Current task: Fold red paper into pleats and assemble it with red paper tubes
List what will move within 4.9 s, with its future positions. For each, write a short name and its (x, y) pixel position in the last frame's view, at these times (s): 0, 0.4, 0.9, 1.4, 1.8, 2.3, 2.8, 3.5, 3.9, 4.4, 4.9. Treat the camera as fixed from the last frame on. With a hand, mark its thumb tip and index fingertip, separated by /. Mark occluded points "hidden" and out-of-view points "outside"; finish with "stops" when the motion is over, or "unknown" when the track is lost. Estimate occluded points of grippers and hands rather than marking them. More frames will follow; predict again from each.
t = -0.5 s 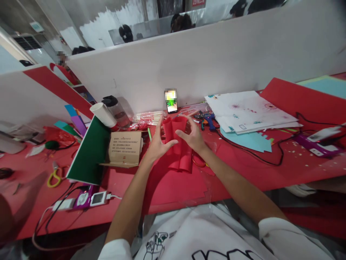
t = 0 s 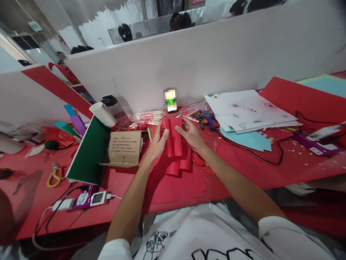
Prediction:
red paper sheet: (173, 137) (170, 136) (169, 136) (170, 134) (172, 133) (173, 131) (173, 131) (172, 132) (175, 134) (173, 132) (178, 132)
left hand: (167, 130)/(165, 121) (166, 127)/(167, 127) (164, 127)/(163, 130) (164, 126)/(164, 126) (166, 128)/(167, 120) (173, 133)/(170, 121) (179, 139)/(172, 122) (175, 132)/(166, 117) (178, 135)/(172, 123) (175, 135)/(168, 126) (181, 140)/(173, 130)

